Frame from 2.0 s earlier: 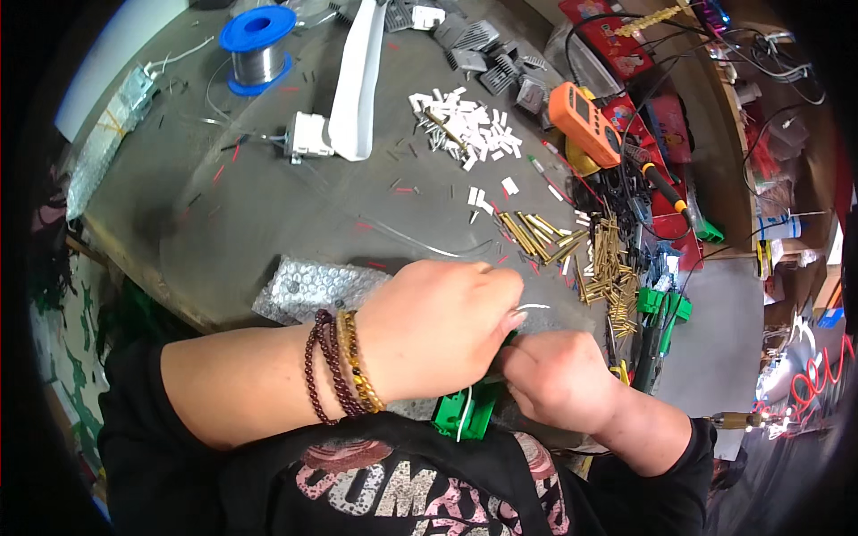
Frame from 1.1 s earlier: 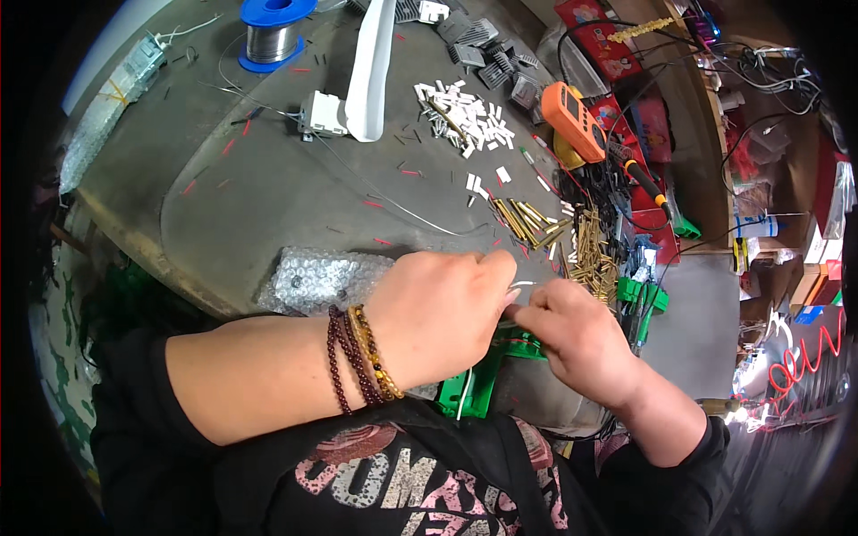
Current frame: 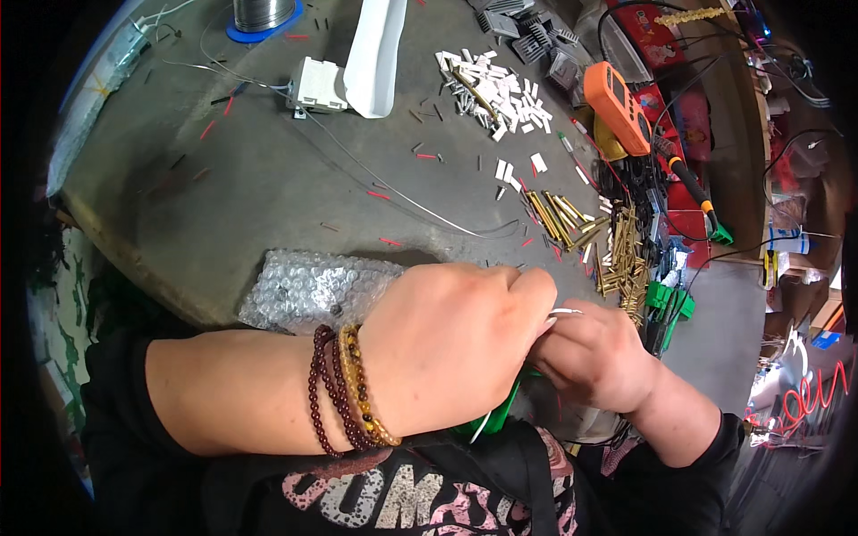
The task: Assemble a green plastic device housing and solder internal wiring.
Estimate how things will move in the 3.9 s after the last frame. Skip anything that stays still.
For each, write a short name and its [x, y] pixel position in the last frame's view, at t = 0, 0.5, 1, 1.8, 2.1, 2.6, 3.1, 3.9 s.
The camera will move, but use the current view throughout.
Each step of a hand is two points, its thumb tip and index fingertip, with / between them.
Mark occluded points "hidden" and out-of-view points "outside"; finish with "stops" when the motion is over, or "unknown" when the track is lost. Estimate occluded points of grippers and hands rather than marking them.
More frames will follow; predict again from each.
green plastic housing with wires and bubble-wrapped plate: [499, 409] [509, 388] [502, 378] [498, 353] [502, 357] [497, 357] [541, 359] [512, 361]
left hand: [529, 324]/[512, 315] [534, 324]/[517, 315] [532, 326]/[514, 315] [505, 329]/[517, 323] [527, 345]/[532, 336] [529, 358]/[525, 340] [544, 337]/[545, 324] [473, 329]/[552, 248]
right hand: [546, 363]/[543, 354] [523, 347]/[525, 305] [519, 351]/[515, 319] [556, 343]/[563, 334] [552, 341]/[560, 331] [554, 338]/[562, 328] [614, 361]/[635, 346] [523, 337]/[519, 318]

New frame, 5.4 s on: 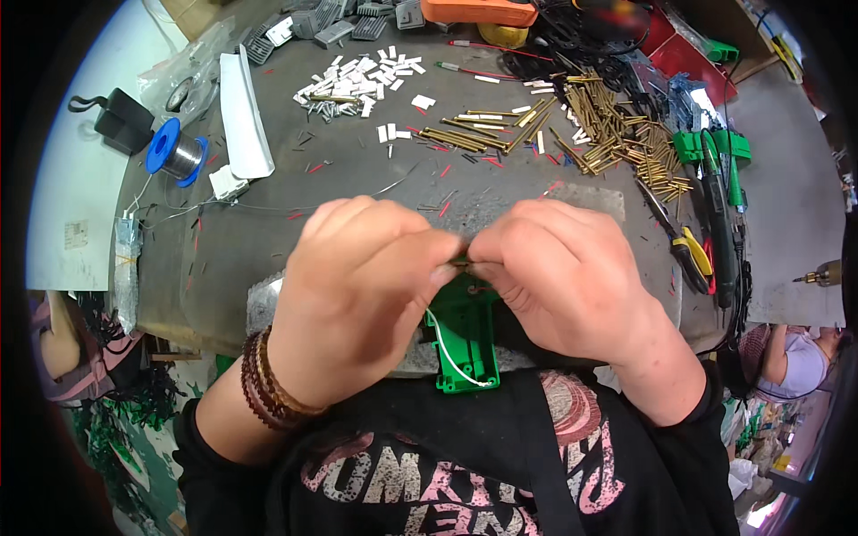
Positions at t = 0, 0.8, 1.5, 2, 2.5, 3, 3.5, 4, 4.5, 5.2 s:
green plastic housing with wires and bubble-wrapped plate: [463, 297] [464, 325] [469, 324] [468, 337] [467, 295] [470, 292] [470, 294] [464, 303] [449, 311] [462, 307]
small white sleeve: [391, 131] [391, 131] [391, 131] [391, 131] [399, 134] [522, 233] [504, 237] [498, 242] [466, 263] [471, 266]
left hand: [434, 271]/[444, 260] [470, 293]/[463, 280] [478, 287]/[458, 274] [484, 299]/[468, 287] [474, 276]/[455, 266] [468, 269]/[456, 257] [466, 270]/[453, 258] [465, 271]/[453, 259] [470, 279]/[444, 217] [463, 280]/[442, 269]
right hand: [482, 265]/[494, 257] [501, 279]/[524, 275] [506, 272]/[525, 272] [509, 277]/[531, 276] [404, 138]/[424, 130] [533, 246]/[526, 226] [521, 249]/[515, 230] [517, 254]/[516, 236] [483, 269]/[485, 252] [485, 268]/[494, 259]

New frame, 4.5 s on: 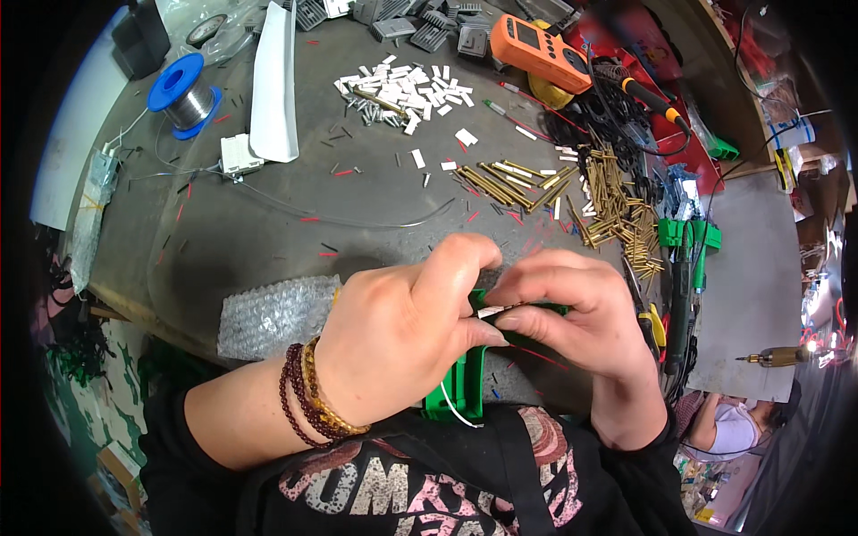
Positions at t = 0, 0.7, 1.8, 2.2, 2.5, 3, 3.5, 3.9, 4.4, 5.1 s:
green plastic housing with wires and bubble-wrapped plate: [469, 356] [475, 352] [474, 321] [476, 316] [474, 311] [474, 311] [474, 311] [474, 311] [474, 311] [458, 323]
gray ribbed insert: hidden hidden hidden hidden hidden hidden hidden hidden [363, 13] [402, 405]
small white sleeve: [489, 312] [496, 316] [483, 330] stops
left hand: [488, 327]/[487, 268] [479, 326]/[468, 315] [455, 391]/[478, 382] [454, 392]/[485, 384] [455, 368]/[485, 363] [469, 377]/[467, 377] [470, 391]/[474, 380] [374, 85]/[374, 68] [387, 45]/[377, 20] [402, 422]/[421, 388]
right hand: [500, 319]/[507, 305] [503, 319]/[512, 313] [514, 411]/[512, 393] [506, 399]/[512, 384] [501, 383]/[513, 375] [505, 380]/[509, 387] [492, 389]/[520, 386] [522, 396]/[535, 388] [502, 403]/[511, 385] [459, 420]/[461, 406]

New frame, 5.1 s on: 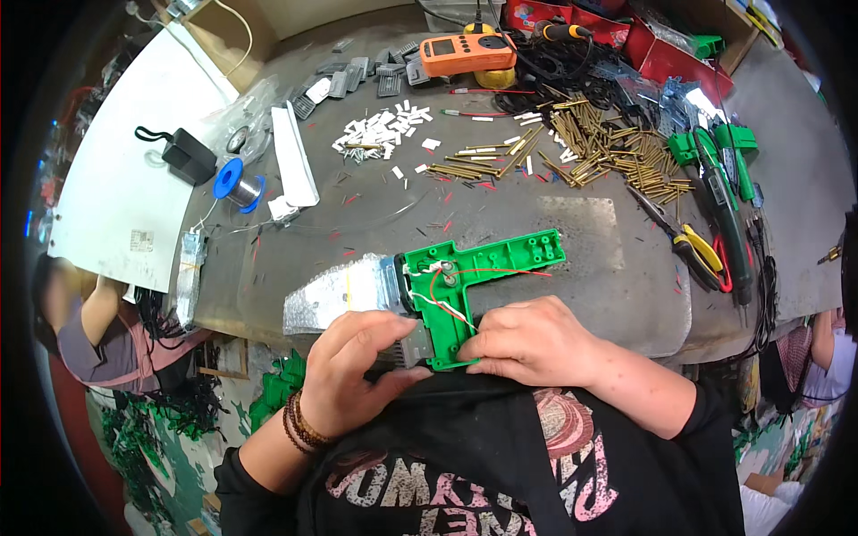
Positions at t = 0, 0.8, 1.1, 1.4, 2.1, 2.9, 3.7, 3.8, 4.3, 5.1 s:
green plastic housing with wires and bubble-wrapped plate: [445, 277] [442, 280] [444, 284] [439, 279] [468, 260] [442, 275] stops
gray ribbed insert: [406, 350] [405, 355] [401, 347] [399, 343] hidden hidden hidden hidden hidden [420, 335]
black power cord: hidden hidden hidden hidden hidden [800, 319] [693, 267] [694, 278] [682, 276] [684, 268]
left hand: [419, 373]/[410, 327] [434, 379]/[398, 330] [429, 368]/[399, 326] [432, 362]/[401, 320] [461, 273]/[462, 192] [541, 485]/[554, 398] [519, 382]/[506, 377] [506, 376]/[489, 382] [518, 126]/[513, 124] [475, 376]/[474, 363]
right hand: [477, 372]/[474, 357] [470, 366]/[470, 355] [468, 371]/[468, 357] [464, 369]/[469, 354] [467, 363]/[467, 350] [801, 324]/[791, 331] [555, 374]/[574, 348] [540, 381]/[553, 366] [531, 343]/[543, 331] [536, 394]/[522, 380]

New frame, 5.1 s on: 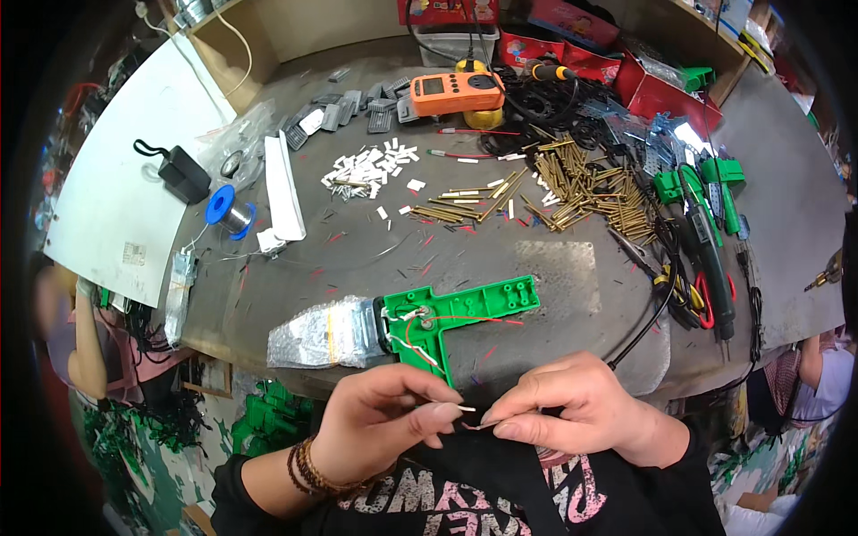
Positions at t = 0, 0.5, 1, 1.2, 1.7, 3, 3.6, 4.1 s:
black power cord: [654, 316] [652, 329] [650, 327] [650, 326] [629, 323] [621, 317] [607, 305] [603, 301]
left hand: [446, 416]/[446, 404] [447, 413]/[467, 409] [446, 425]/[451, 410] [450, 423]/[449, 413] [470, 435]/[467, 426] [411, 370]/[412, 359] [427, 358]/[428, 343] [424, 361]/[427, 346]
right hand: [503, 435]/[491, 422] [493, 425]/[491, 417] [493, 430]/[487, 420] [488, 425]/[493, 417] [484, 453]/[467, 384] [485, 395]/[485, 389] [461, 348]/[464, 349] [470, 373]/[478, 369]

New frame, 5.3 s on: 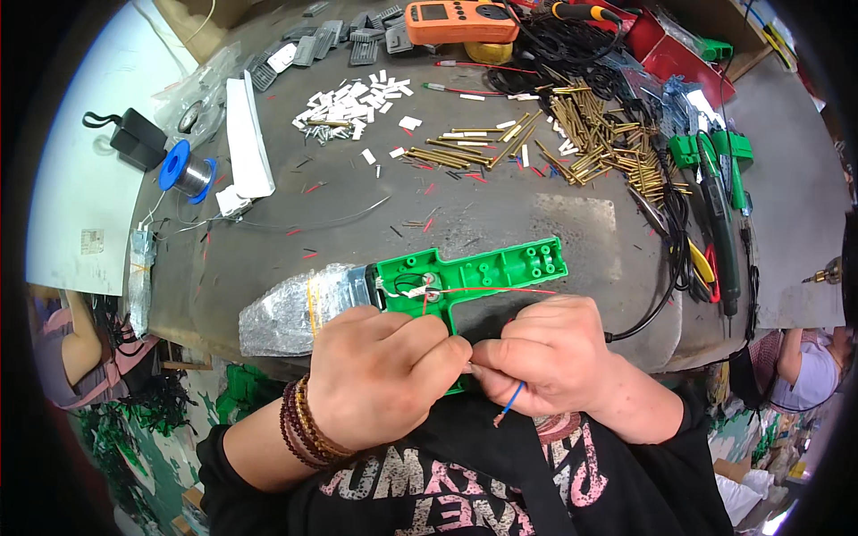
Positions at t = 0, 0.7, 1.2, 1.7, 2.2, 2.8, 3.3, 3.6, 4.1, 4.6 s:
green plastic housing with wires and bubble-wrapped plate: [422, 288] [487, 266] [491, 264] [464, 267] [457, 267] [468, 269] [462, 266] [457, 264] [472, 263] [468, 263]
black power cord: [666, 295] [671, 286] [667, 280] [658, 263] [649, 263] [661, 249] [611, 306] [643, 165] [614, 319] [669, 213]
small white sleeve: hidden hidden hidden [406, 124] [406, 124] [406, 124] [406, 124] [413, 127] [543, 266] [519, 294]
left hand: [444, 365]/[449, 356] [487, 304]/[491, 289] [486, 299]/[493, 281] [490, 307]/[495, 298] [492, 310]/[497, 304] [489, 319]/[496, 311] [500, 317]/[505, 302] [503, 315]/[502, 299] [498, 311]/[489, 306] [494, 307]/[488, 306]
right hand: [484, 366]/[488, 355] [514, 316]/[512, 303] [504, 316]/[508, 305] [522, 264]/[535, 283] [517, 285]/[544, 293] [533, 327]/[542, 314] [500, 239]/[528, 226] [414, 123]/[425, 116] [559, 275]/[548, 258] [552, 299]/[546, 288]

